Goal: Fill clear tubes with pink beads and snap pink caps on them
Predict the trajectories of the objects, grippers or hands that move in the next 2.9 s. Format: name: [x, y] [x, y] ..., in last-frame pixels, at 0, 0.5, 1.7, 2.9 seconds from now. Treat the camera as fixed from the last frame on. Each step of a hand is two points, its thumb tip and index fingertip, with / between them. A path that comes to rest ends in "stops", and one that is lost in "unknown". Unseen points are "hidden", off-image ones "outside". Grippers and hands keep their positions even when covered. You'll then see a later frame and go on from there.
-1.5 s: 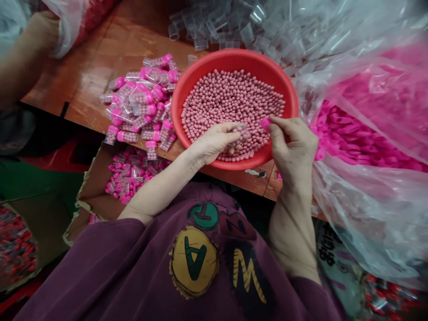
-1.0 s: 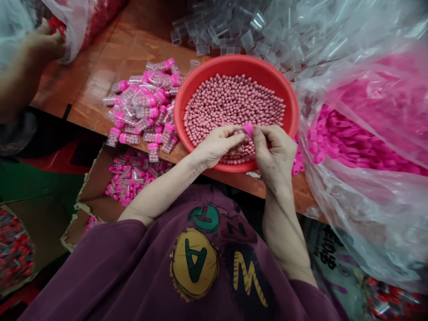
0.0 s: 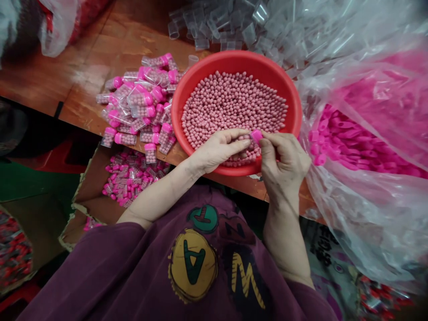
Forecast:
pink cap: [257, 136] [250, 135] [250, 134] [244, 136]
left hand: [257, 139]/[257, 138] [257, 135]/[253, 136] [260, 137]/[252, 140] [262, 139]/[250, 144]
right hand: [262, 139]/[253, 136] [254, 138]/[247, 138] [228, 146]/[249, 126] [227, 147]/[243, 134]

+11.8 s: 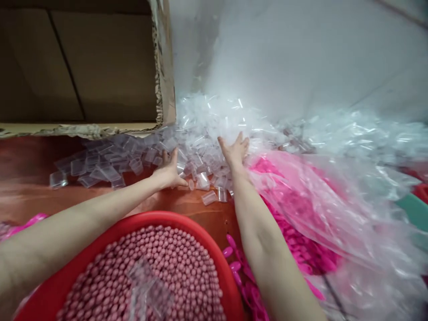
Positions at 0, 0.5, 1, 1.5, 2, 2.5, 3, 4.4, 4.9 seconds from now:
handful of empty clear tubes: hidden [191, 155] [187, 164] outside outside stops
clear tube for beads: hidden hidden hidden hidden hidden hidden [164, 277] [174, 244] [164, 309]
left hand: [185, 186]/[175, 147] [187, 164]/[187, 136] unknown
right hand: [217, 138]/[240, 132] [186, 141]/[195, 133] [191, 145]/[191, 132] outside/[130, 260] outside [174, 291]/[173, 270] [171, 282]/[170, 256] [225, 250]/[220, 251] unknown

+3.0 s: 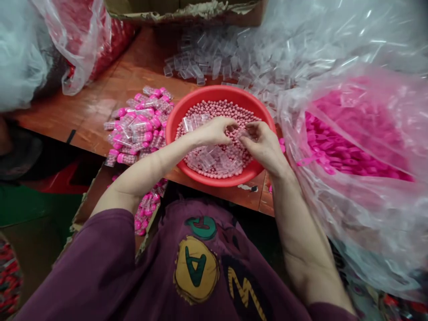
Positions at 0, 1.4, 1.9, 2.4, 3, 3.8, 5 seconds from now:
clear tube for beads: [235, 134] [241, 128] [244, 127] [231, 149] [227, 154] [226, 150] [226, 147]
pink cap: hidden hidden hidden [254, 134] [235, 146] [231, 141] [236, 137]
left hand: [226, 139]/[237, 130] [233, 130]/[236, 135] [245, 134]/[248, 132] [236, 144]/[233, 149] [235, 148]/[229, 154] [227, 146]/[232, 146] [222, 139]/[230, 139]
right hand: [238, 138]/[240, 126] [275, 148]/[271, 148] unknown

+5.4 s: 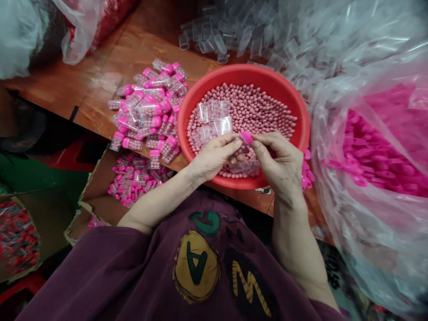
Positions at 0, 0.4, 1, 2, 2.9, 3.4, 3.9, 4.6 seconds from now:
clear tube for beads: hidden hidden hidden hidden [269, 132] [269, 126] [279, 135] [255, 147]
left hand: [254, 136]/[250, 142] [256, 145]/[253, 140] [250, 143]/[247, 140] unknown
right hand: [250, 141]/[246, 140] [260, 147]/[275, 121] [229, 156]/[243, 132] [262, 139]/[259, 128] [285, 134]/[266, 140] [297, 158]/[299, 147] unknown

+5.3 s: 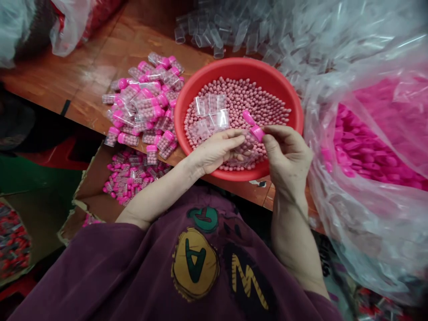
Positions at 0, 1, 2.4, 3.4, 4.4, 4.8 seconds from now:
clear tube for beads: [249, 141] [243, 143] [246, 148] [150, 98] hidden hidden
pink cap: [257, 133] [249, 137] [249, 136] [155, 89] hidden hidden
clear tube for beads: hidden hidden hidden [252, 153] [264, 129] [281, 130]
left hand: [251, 134]/[252, 135] [246, 137]/[250, 137] [254, 143]/[254, 134] [151, 109]/[150, 73] [249, 132]/[253, 137] [273, 138]/[284, 130]
right hand: [263, 135]/[261, 128] [252, 144]/[245, 140] [233, 153]/[248, 129] [257, 141]/[254, 140] [318, 143]/[317, 145] [293, 136]/[291, 138]

